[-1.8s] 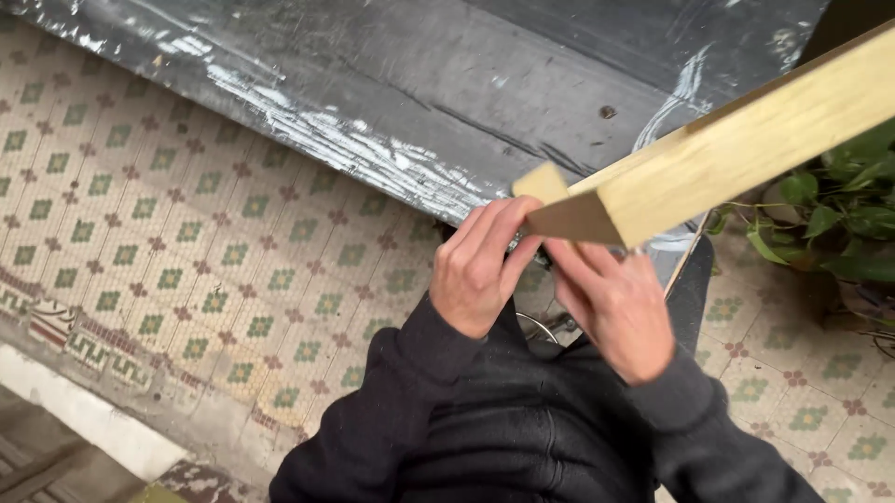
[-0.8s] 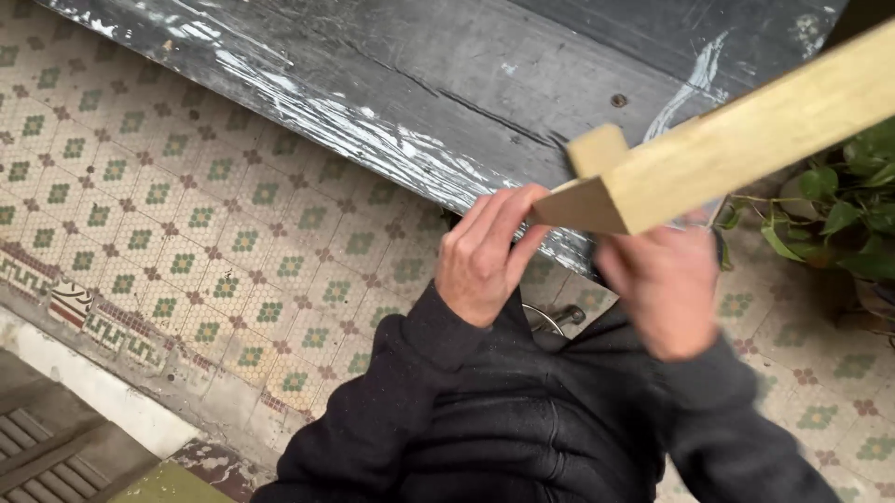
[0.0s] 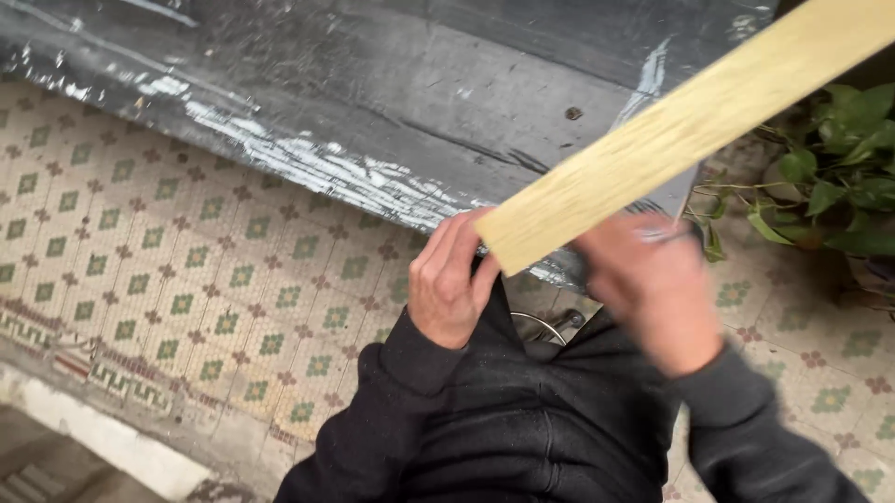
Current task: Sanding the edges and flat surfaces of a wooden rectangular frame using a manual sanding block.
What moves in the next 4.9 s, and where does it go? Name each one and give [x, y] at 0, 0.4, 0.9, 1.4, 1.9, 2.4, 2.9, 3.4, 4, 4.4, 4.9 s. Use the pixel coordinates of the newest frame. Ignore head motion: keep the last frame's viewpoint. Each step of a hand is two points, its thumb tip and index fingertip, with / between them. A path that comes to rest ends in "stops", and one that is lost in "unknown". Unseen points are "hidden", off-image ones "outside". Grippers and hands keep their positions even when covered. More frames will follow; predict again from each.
rectangular wooden frame: [678, 133] [675, 142] [668, 129] [658, 121] [650, 138] [641, 140] [644, 146] [626, 155] [619, 123] [507, 59] [472, 35]
wooden sanding block: [615, 251] [624, 215] [610, 214] [598, 213] [599, 218] [600, 224] [661, 188] [673, 199] [688, 213] [649, 209] [659, 186]
left hand: [501, 247]/[489, 213] [503, 248]/[491, 214] [495, 251]/[481, 219] [497, 250]/[482, 221] [493, 252]/[490, 230] [488, 249]/[492, 224] [488, 257]/[489, 229] [484, 254]/[479, 220] [491, 250]/[481, 224] [479, 209]/[471, 190] [456, 178]/[445, 163]
right hand: [601, 274]/[572, 229] [602, 228]/[589, 200] [591, 287]/[555, 239] [591, 248]/[575, 214] [632, 244]/[603, 199] [583, 252]/[560, 218] [645, 211]/[632, 180] [633, 250]/[609, 198] [649, 218]/[628, 177] [624, 236]/[607, 186] [627, 207]/[612, 165]

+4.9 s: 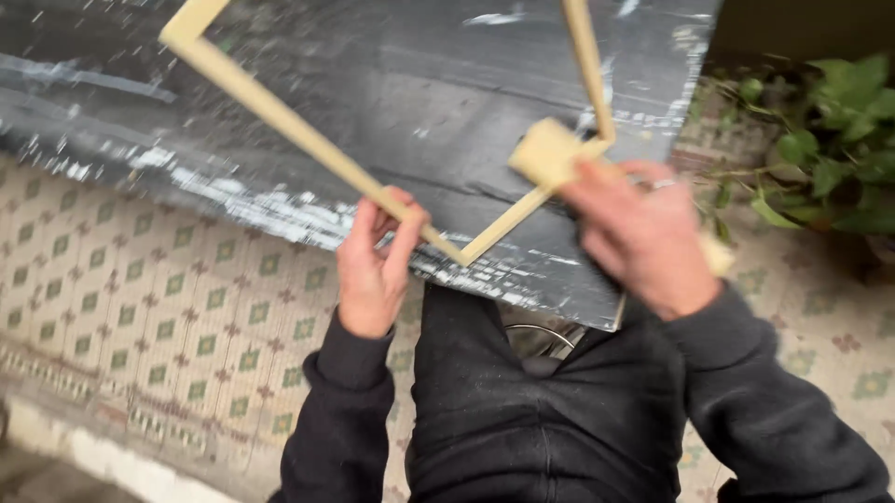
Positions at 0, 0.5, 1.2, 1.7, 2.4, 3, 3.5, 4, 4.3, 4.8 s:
rectangular wooden frame: [413, 84] [401, 84] [408, 77] [409, 76] [418, 82] [456, 112] [463, 128] [466, 144] [472, 141] [464, 138]
wooden sanding block: [615, 203] [631, 192] [614, 227] [606, 205] [629, 214] [588, 243] [520, 286] [513, 271] [517, 290] [526, 278]
right hand: [590, 224]/[565, 187] [603, 206]/[587, 170] [590, 253]/[565, 213] [586, 230]/[562, 192] [606, 217]/[564, 184] [582, 264]/[537, 224] [516, 314]/[487, 276] [510, 303]/[485, 263] [502, 308]/[487, 269] [521, 303]/[493, 260]

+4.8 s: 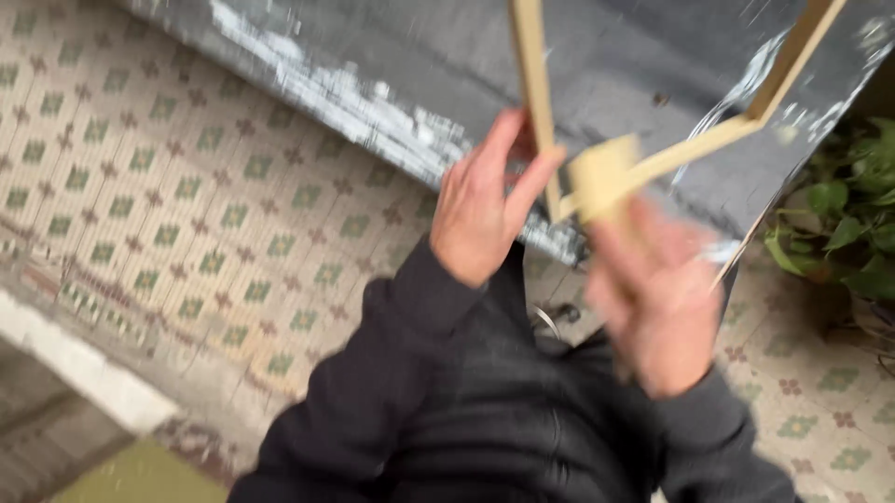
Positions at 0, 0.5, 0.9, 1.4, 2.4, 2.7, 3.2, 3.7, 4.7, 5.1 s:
rectangular wooden frame: [650, 63] [653, 37] [655, 38] [653, 31] [653, 47] [641, 38] [642, 44] [669, 58] [872, 48] [804, 159]
wooden sanding block: [629, 251] [634, 241] [608, 241] [605, 265] [651, 331] [700, 340] [595, 302] [584, 310] [723, 299] [626, 277]
left hand: [557, 154]/[538, 116] [558, 153]/[538, 117] [558, 152]/[542, 116] [553, 154]/[539, 113] [557, 165]/[538, 124] [549, 187]/[530, 122] [563, 191]/[549, 132] [567, 197]/[551, 140] [667, 169]/[723, 34] [674, 231]/[728, 130]
right hand: [607, 277]/[602, 221] [611, 261]/[610, 211] [583, 264]/[589, 215] [579, 281]/[582, 235] [623, 362]/[625, 305] [672, 354]/[694, 312] [595, 300]/[612, 244] [583, 303]/[602, 241] [686, 323]/[715, 270] [582, 274]/[591, 241]

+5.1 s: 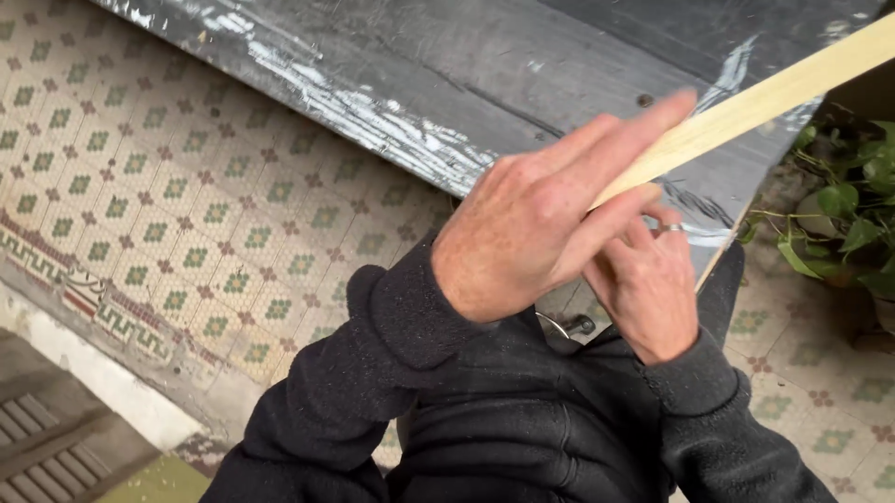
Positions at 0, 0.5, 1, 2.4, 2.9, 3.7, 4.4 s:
rectangular wooden frame: [727, 119] [672, 157] [669, 159] [684, 160] [689, 166] [706, 161] [717, 161]
wooden sanding block: [615, 258] [632, 211] [617, 253] [617, 257] [581, 256] [696, 192] [692, 190]
left hand: [634, 192]/[664, 100] [527, 241]/[523, 203] [523, 235]/[520, 201] [529, 237]/[524, 203] [527, 241]/[523, 207] [541, 228]/[535, 218] [542, 228]/[546, 205]
right hand: [576, 259]/[582, 227] [606, 230]/[603, 184] [584, 283]/[574, 246] [581, 286]/[576, 248] [578, 282]/[571, 230] [659, 214]/[659, 182] [662, 236]/[646, 197]

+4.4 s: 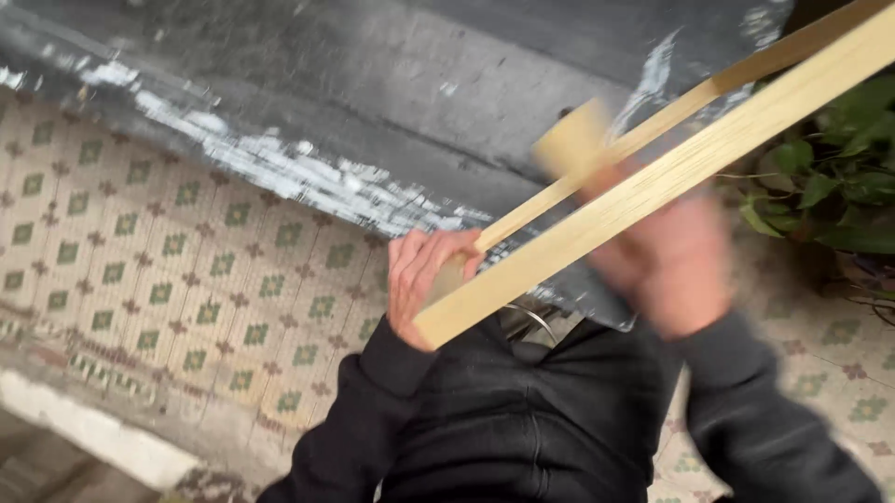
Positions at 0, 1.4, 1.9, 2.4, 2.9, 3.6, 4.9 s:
rectangular wooden frame: [643, 179] [653, 153] [652, 155] [626, 131] [550, 79] [543, 68] [540, 83]
wooden sanding block: [622, 210] [712, 209] [680, 188] [743, 159] [732, 152] [734, 175] [703, 158]
left hand: [476, 262]/[475, 240] [475, 260]/[472, 248] [474, 263]/[478, 240] [466, 264]/[459, 240] [452, 258]/[440, 249] stops
right hand: [599, 259]/[577, 221] [658, 235]/[647, 180] [677, 198]/[658, 177] [704, 182]/[698, 127] [695, 182]/[692, 132] [678, 213]/[672, 158] [679, 178]/[675, 120]

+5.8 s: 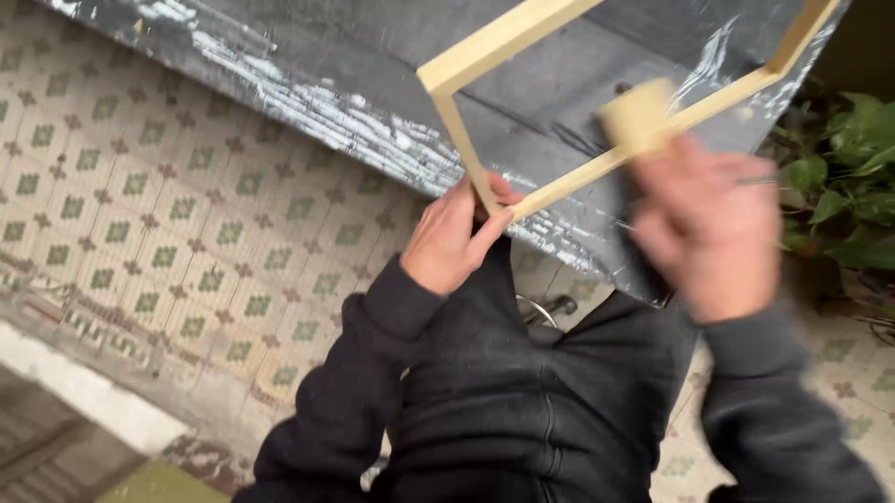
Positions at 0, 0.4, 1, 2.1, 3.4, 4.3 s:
rectangular wooden frame: [622, 77] [608, 70] [607, 66] [602, 64] [629, 56] outside
wooden sanding block: [668, 189] [582, 246] [574, 252] [553, 248] [781, 287] [668, 225]
left hand: [507, 212]/[500, 190] [507, 212]/[482, 172] [502, 206]/[467, 135] [501, 204]/[459, 124] [522, 211]/[506, 170] outside
right hand: [660, 211]/[657, 163] [594, 270]/[574, 212] [560, 271]/[546, 226] [547, 266]/[546, 218] [762, 311]/[785, 281] [639, 249]/[647, 195]

